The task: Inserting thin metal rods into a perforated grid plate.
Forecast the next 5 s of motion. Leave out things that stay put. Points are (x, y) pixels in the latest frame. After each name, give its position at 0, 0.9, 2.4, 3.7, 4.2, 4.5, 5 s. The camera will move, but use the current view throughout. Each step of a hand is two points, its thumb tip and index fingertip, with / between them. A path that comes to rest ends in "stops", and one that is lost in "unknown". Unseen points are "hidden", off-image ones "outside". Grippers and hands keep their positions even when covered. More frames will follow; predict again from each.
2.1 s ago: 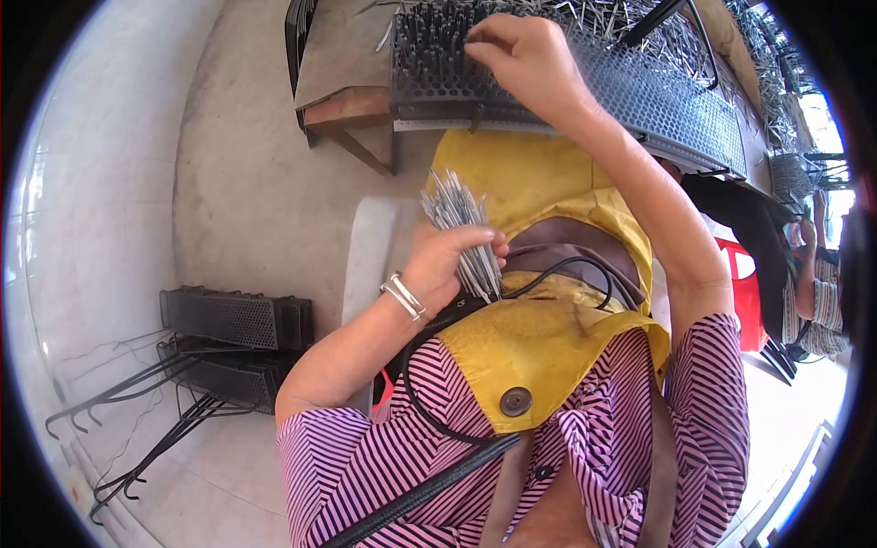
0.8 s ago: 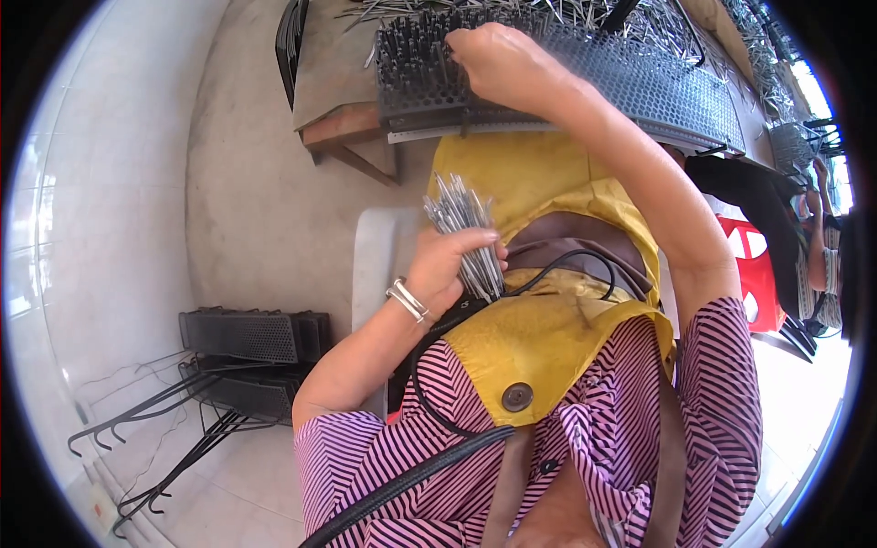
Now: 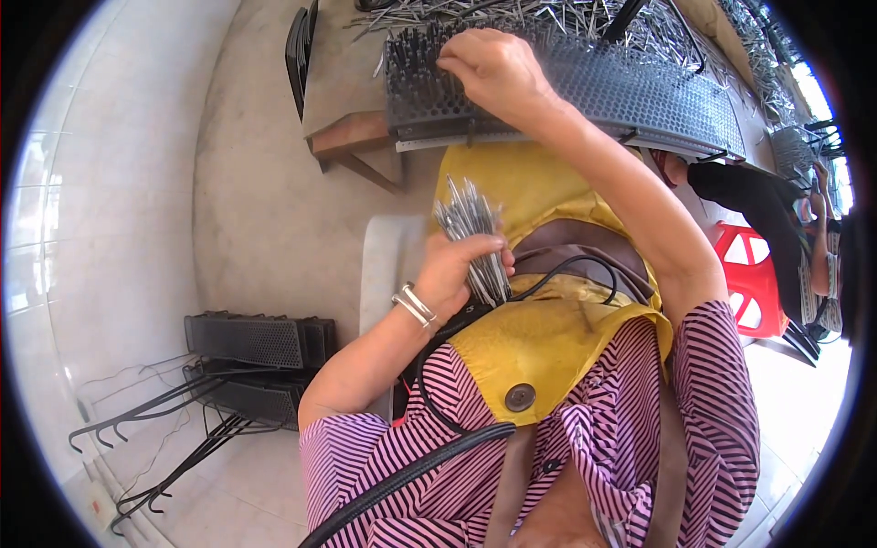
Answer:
large bundle of thin metal rods: (476, 241) (461, 233) (467, 237) (470, 236) (478, 239) (481, 235) (449, 229)
small bunch of thin metal rods: hidden hidden hidden (515, 214) (519, 215) (519, 224) (546, 142)
left hand: (498, 241)/(501, 227) (479, 227)/(482, 219) (490, 242)/(490, 224) (498, 237)/(498, 224) (507, 244)/(506, 236) (508, 245)/(510, 229) (470, 229)/(470, 221)
right hand: (445, 61)/(451, 56) (478, 204)/(483, 198) (482, 204)/(481, 192) (518, 191)/(517, 193) (521, 193)/(519, 191) (525, 201)/(520, 198) (572, 109)/(566, 114)

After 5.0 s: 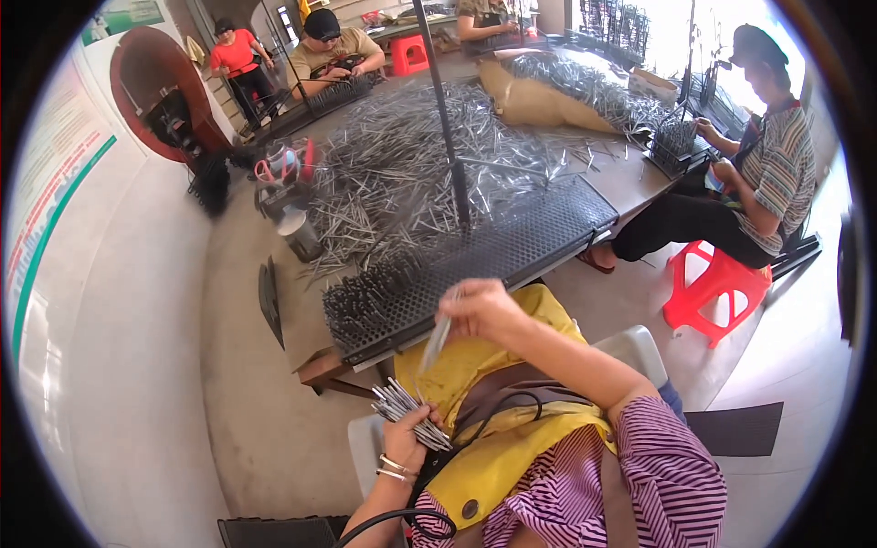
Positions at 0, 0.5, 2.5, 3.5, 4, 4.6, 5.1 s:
large bundle of thin metal rods: (411, 415) (417, 416) hidden (434, 414) (444, 419) (436, 387) (431, 393)
small bunch of thin metal rods: (440, 332) (437, 274) hidden hidden hidden hidden hidden
right hand: (446, 300)/(446, 304) (456, 250)/(453, 248) (353, 307)/(357, 300) (393, 368)/(390, 355) (424, 390)/(426, 392) (447, 368)/(444, 369) (449, 365)/(444, 363)

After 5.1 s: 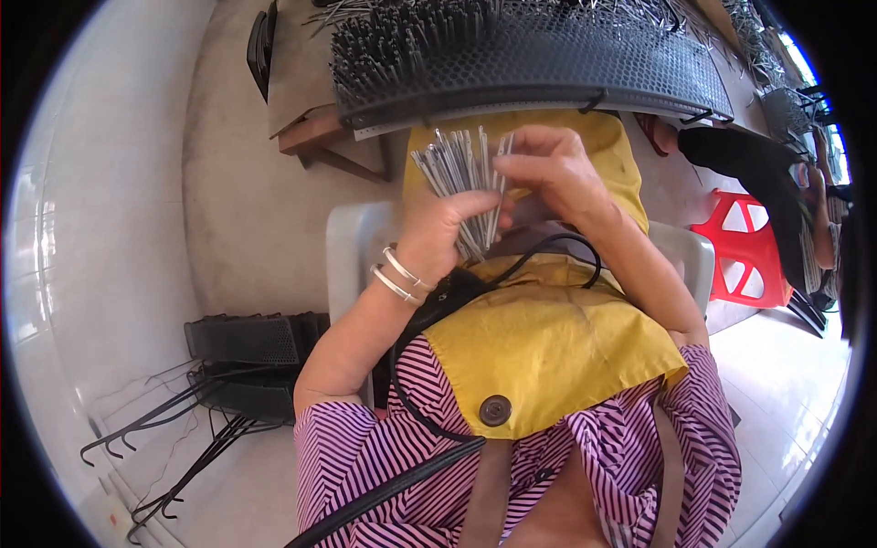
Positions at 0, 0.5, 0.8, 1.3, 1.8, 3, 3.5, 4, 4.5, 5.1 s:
large bundle of thin metal rods: (463, 192) (438, 203) (440, 207) (447, 201) (448, 200) (457, 221) (449, 216) stops
small bunch of thin metal rods: (499, 185) (519, 98) (463, 43) (413, 42) hidden hidden hidden hidden hidden hidden
small bunch of thin metal rods: hidden hidden hidden hidden hidden (509, 223) (545, 77) (521, 21) (511, 16) (488, 10)
left hand: (496, 194)/(499, 177) (466, 191)/(467, 197) (467, 197)/(468, 206) (476, 194)/(472, 202) (479, 191)/(476, 196) (494, 219)/(496, 201) (474, 206)/(480, 204) (474, 203)/(481, 207) stops
right hand: (503, 161)/(494, 156) (540, 70)/(530, 68) (485, 22)/(482, 15) (410, 27)/(416, 33) (452, 62)/(457, 58) (508, 201)/(504, 201) (569, 55)/(556, 51) (539, 5)/(537, 2) (517, 8)/(521, 6) (482, 12)/(482, 6)

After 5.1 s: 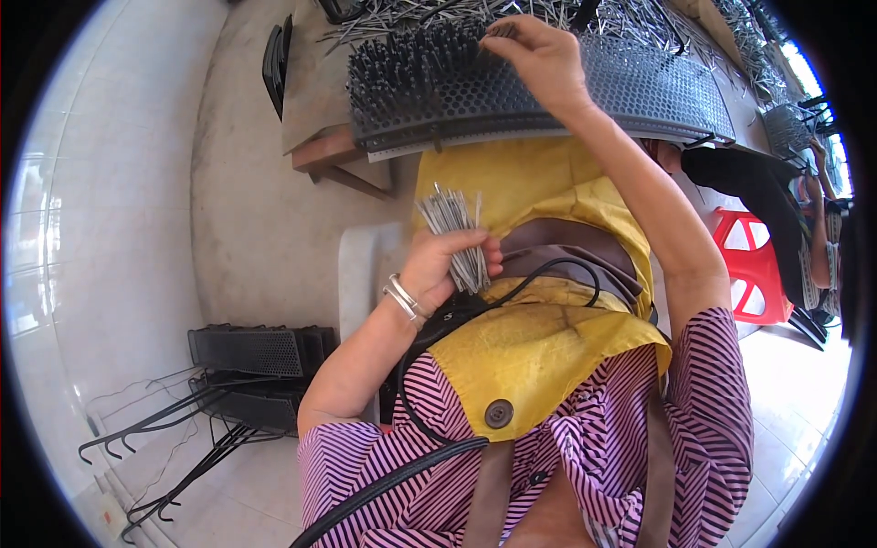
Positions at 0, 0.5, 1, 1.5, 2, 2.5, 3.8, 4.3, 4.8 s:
large bundle of thin metal rods: (458, 238) (458, 239) (457, 239) (458, 239) (458, 239) (459, 240) (434, 226) stops
small bunch of thin metal rods: (497, 37) (480, 32) (457, 28) (461, 27) (475, 28) (497, 26) hidden hidden hidden
single thin metal rod: hidden hidden hidden hidden hidden hidden (498, 137) (469, 155) hidden
left hand: (480, 232)/(487, 236) (479, 231)/(486, 236) (480, 234)/(487, 234) (481, 232)/(487, 237) (481, 233)/(487, 236) (481, 234)/(486, 240) (459, 215)/(463, 211) (459, 209)/(464, 200) (459, 214)/(463, 216)
right hand: (491, 39)/(492, 33) (468, 45)/(475, 38) (458, 37)/(472, 33) (468, 31)/(467, 30) (476, 38)/(485, 34) (492, 37)/(507, 36) (493, 137)/(494, 107) (466, 160)/(465, 122) (484, 68)/(487, 65)

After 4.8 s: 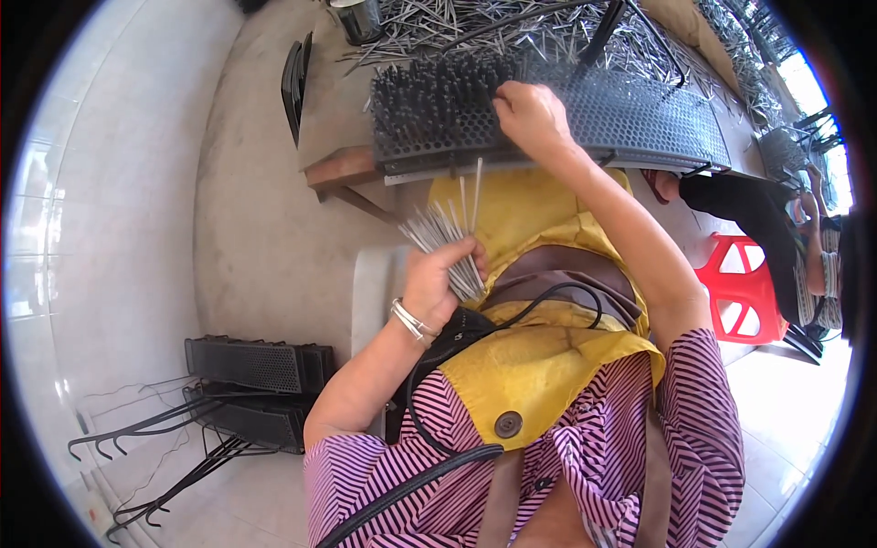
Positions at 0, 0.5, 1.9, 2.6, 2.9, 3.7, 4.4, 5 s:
large bundle of thin metal rods: (449, 252) (452, 254) (455, 251) (450, 256) (452, 258) (460, 258) (463, 269) (463, 270)
left hand: (469, 239)/(473, 241) (472, 245)/(475, 245) (474, 238)/(478, 242) (468, 245)/(474, 254) (470, 247)/(475, 251) (486, 253)/(489, 244) (496, 268)/(502, 254) (493, 269)/(501, 252)
right hand: (497, 99)/(500, 96) (495, 108)/(499, 114) (487, 185)/(483, 171) (487, 62)/(494, 44) (455, 78)/(457, 70) (494, 217)/(494, 230) (501, 236)/(501, 243) (503, 244)/(500, 238)

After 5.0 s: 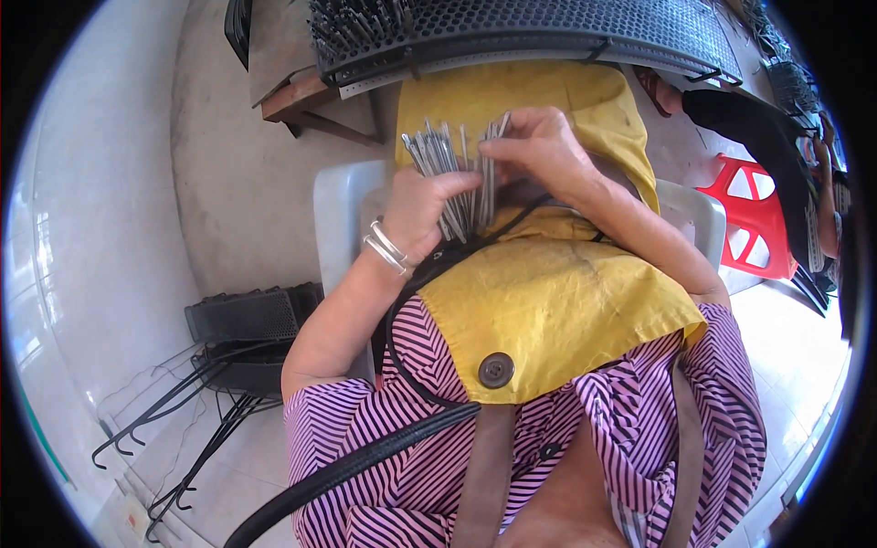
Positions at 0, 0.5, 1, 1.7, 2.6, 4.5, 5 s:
small bunch of thin metal rods: (489, 170) (493, 176) (494, 175) (506, 22) outside hidden hidden
left hand: (477, 177)/(485, 157) (480, 180)/(478, 163) (485, 177)/(476, 164) (476, 170)/(471, 160) (473, 169)/(472, 156) stops
right hand: (486, 148)/(484, 142) (490, 151)/(491, 143) (490, 148)/(491, 141) outside outside outside (460, 29)/(484, 32)

